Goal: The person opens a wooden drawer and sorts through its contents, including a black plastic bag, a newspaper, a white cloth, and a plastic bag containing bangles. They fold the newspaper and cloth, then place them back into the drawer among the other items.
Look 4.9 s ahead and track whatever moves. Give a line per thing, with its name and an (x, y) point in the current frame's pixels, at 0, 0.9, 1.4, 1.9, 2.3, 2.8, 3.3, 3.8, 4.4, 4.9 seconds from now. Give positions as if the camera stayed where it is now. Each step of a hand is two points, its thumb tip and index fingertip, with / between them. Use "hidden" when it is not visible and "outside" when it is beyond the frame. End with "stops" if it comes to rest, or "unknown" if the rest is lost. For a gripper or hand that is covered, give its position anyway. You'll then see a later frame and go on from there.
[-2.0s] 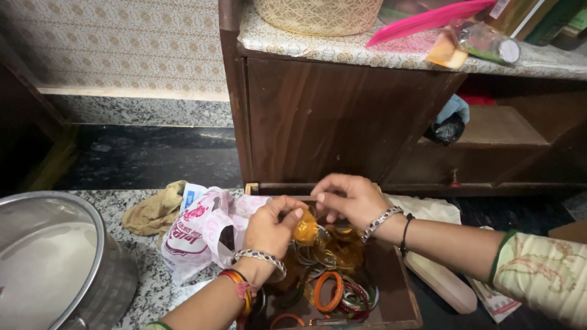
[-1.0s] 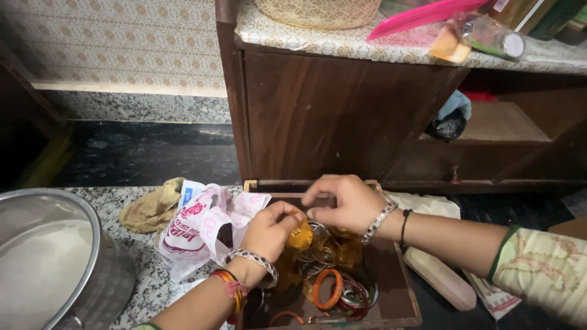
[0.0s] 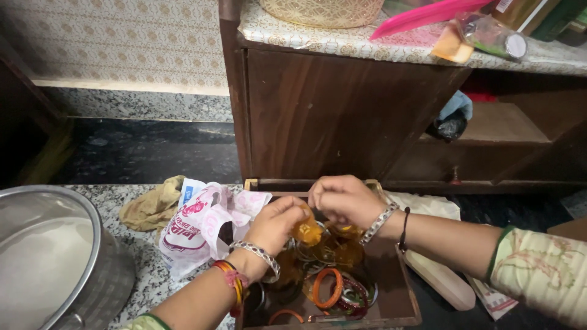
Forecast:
amber plastic bag with bangles: (311, 236) (327, 250) (322, 236) (320, 237) (327, 248) (321, 243) (324, 249) (320, 244) stops
left hand: (302, 215)/(310, 216) (309, 239)/(311, 238) (321, 215)/(318, 219) (316, 211)/(315, 216) (320, 222)/(312, 221) (309, 224)/(309, 227) (311, 221)/(311, 222) (311, 222)/(307, 225) (310, 223)/(312, 222) (312, 220)/(311, 221)
right hand: (320, 201)/(321, 208) (335, 239)/(335, 235) (330, 216)/(330, 210) (328, 212)/(326, 208) (335, 219)/(342, 211) (328, 179)/(327, 183) (318, 231)/(326, 221) (333, 202)/(331, 207) (331, 213)/(330, 212) (331, 208)/(325, 209)

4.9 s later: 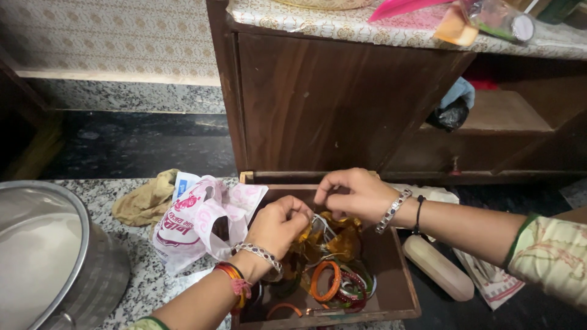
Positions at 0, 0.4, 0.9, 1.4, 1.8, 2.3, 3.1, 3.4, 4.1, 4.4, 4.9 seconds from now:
amber plastic bag with bangles: (316, 238) (318, 239) (320, 240) (326, 244) (322, 237) (327, 219) (323, 213) (322, 207) (324, 218) stops
left hand: (307, 215)/(306, 216) (309, 217)/(308, 219) (310, 214)/(308, 212) (293, 240)/(280, 237) (306, 223)/(303, 219) (316, 216)/(302, 188) (309, 206)/(306, 208) (313, 206)/(304, 206) (311, 198)/(307, 196) (307, 199)/(299, 190) (312, 200)/(308, 199)
right hand: (327, 202)/(321, 203) (322, 199)/(321, 202) (319, 201)/(320, 202) (381, 195)/(367, 184) (334, 237)/(323, 203) (325, 194)/(327, 196) (324, 187)/(326, 195) (325, 178)/(326, 184) (327, 199)/(325, 187) (324, 198)/(325, 200) (322, 198)/(321, 200)

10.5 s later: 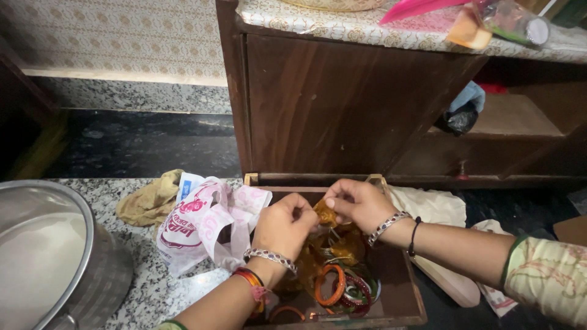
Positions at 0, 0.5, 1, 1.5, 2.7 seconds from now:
amber plastic bag with bangles: (327, 220) (326, 221) (327, 218) (329, 223) (344, 219)
left hand: (311, 214)/(310, 218) (309, 216)/(309, 212) (294, 202)/(288, 206) (318, 215)/(312, 214) (336, 213)/(324, 200)
right hand: (327, 201)/(328, 203) (328, 202)/(329, 204) (337, 196)/(335, 201) (335, 198)/(330, 194) (341, 202)/(337, 198)

